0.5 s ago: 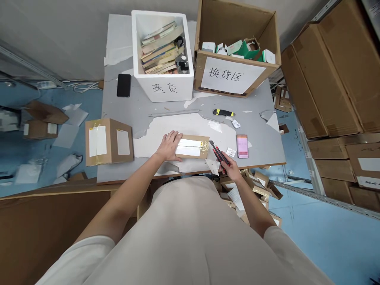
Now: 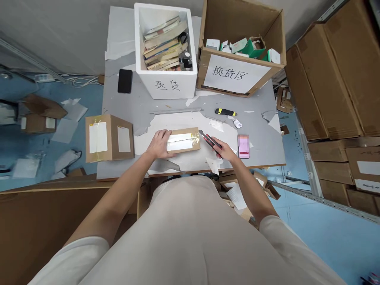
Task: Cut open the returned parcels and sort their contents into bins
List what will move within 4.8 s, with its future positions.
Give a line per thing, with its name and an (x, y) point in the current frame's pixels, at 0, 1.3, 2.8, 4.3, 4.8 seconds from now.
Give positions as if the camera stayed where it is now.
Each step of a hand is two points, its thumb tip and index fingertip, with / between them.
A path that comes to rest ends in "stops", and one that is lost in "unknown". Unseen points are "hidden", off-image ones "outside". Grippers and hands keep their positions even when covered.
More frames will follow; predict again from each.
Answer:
red and black utility knife: (211, 142) (212, 156) (197, 164) (202, 143) (205, 147)
left hand: (176, 156)/(173, 131) (175, 153)/(170, 130) (180, 126)/(178, 117) (178, 156)/(172, 132) (178, 155)/(172, 133)
right hand: (214, 147)/(212, 138) (218, 159)/(217, 152) (203, 161)/(203, 159) (208, 149)/(210, 140) (211, 151)/(208, 142)

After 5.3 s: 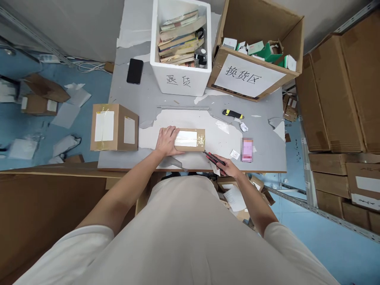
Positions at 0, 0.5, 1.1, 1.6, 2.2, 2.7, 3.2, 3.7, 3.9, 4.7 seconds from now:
small taped cardboard parcel: (188, 140) (187, 142) (183, 144) (179, 144) (180, 139) (181, 141) (182, 147) (182, 147) (181, 146) (179, 145)
red and black utility knife: (216, 162) (228, 150) (224, 148) (220, 146) stops
left hand: (184, 152)/(180, 129) (184, 150)/(181, 131) (176, 159)/(182, 151) (177, 159)/(181, 148) (174, 157)/(177, 145) (163, 150)/(168, 134) (178, 153)/(176, 153) (169, 158)/(165, 140) (172, 155)/(166, 139) (177, 156)/(168, 138)
right hand: (217, 163)/(213, 154) (228, 155)/(230, 148) (206, 143)/(211, 130) (189, 140)/(187, 128) (195, 125)/(194, 116) (196, 154)/(192, 152) (196, 148)/(194, 150) (212, 146)/(208, 147) (193, 139)/(191, 139) (191, 146)/(187, 137)

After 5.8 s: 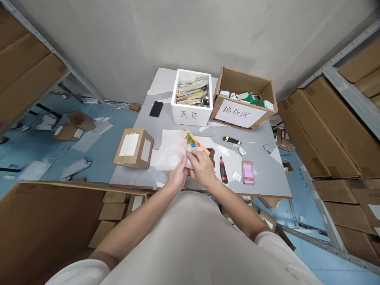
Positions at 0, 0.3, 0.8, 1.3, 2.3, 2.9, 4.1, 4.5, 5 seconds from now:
small peach book with landscape cover: (194, 143) (191, 151) (193, 153) (205, 151) (195, 156) (200, 159) (203, 165) (194, 155) (200, 157)
white foam wrapping sleeve: (170, 155) (173, 152) (171, 154) (163, 160) (154, 168) stops
left hand: (186, 154)/(189, 151) (177, 153)/(174, 147) (175, 156)/(175, 149) unknown
right hand: (188, 166)/(184, 154) (205, 162)/(203, 153) (196, 163)/(197, 161) (208, 156)/(208, 153) (208, 142)/(204, 139) (213, 141)/(206, 137) (206, 138)/(199, 136) (202, 135)/(205, 145) (204, 133)/(205, 142)

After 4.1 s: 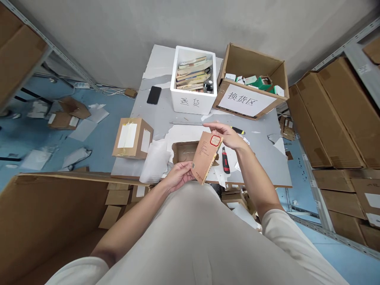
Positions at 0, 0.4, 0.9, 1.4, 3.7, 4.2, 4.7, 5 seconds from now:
small taped cardboard parcel: (132, 139) (132, 139) (132, 139) (132, 139) (132, 139) (132, 139) (133, 141) (145, 146)
small peach book with landscape cover: (205, 156) (196, 146) (202, 148) (197, 141) hidden (192, 61) stops
white foam wrapping sleeve: (156, 161) (156, 161) (156, 161) (156, 161) (249, 220) hidden hidden hidden
left hand: (193, 165)/(197, 165) (189, 163)/(191, 159) (186, 160)/(187, 158) (180, 149)/(181, 148) (244, 215)/(249, 204) (168, 157)/(165, 152) (108, 156)/(119, 156) (120, 156)/(129, 157)
right hand: (212, 131)/(205, 129) (207, 127)/(210, 137) (209, 125)/(210, 135) (208, 117)/(206, 115) unknown

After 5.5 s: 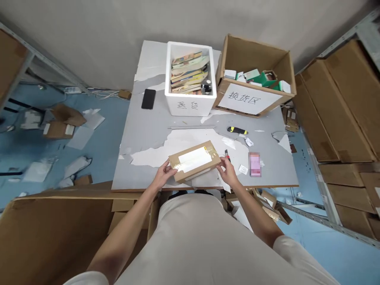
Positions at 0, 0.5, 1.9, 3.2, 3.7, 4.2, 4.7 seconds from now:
left hand: (177, 170)/(175, 159) (188, 165)/(189, 158) (181, 166)/(181, 165) (183, 170)/(183, 161) (186, 170)/(183, 160) (183, 163)/(184, 161) unknown
right hand: (217, 166)/(217, 160) (220, 181)/(219, 176) (221, 168)/(218, 166) (221, 168)/(218, 158) (217, 171)/(218, 156) (218, 160)/(213, 160) (218, 177)/(214, 167)

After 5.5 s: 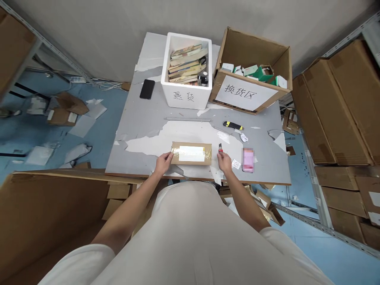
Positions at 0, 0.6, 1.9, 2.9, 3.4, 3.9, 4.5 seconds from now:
small taped cardboard parcel: (191, 154) (190, 156) (192, 152) (195, 151) (191, 143) stops
red and black utility knife: (221, 151) (205, 139) (244, 160) (223, 158) (218, 150) (219, 160) (212, 147)
left hand: (172, 154)/(173, 154) (180, 168)/(184, 160) (179, 166)/(187, 161) (185, 162)/(188, 141) (183, 155)/(186, 134) (184, 155)/(186, 134) (169, 135)/(171, 134)
right hand: (217, 155)/(216, 156) (210, 150)/(208, 138) (254, 165)/(238, 160) (223, 165)/(223, 156) (219, 156)/(218, 148) (221, 167)/(219, 159) (213, 148)/(213, 149)

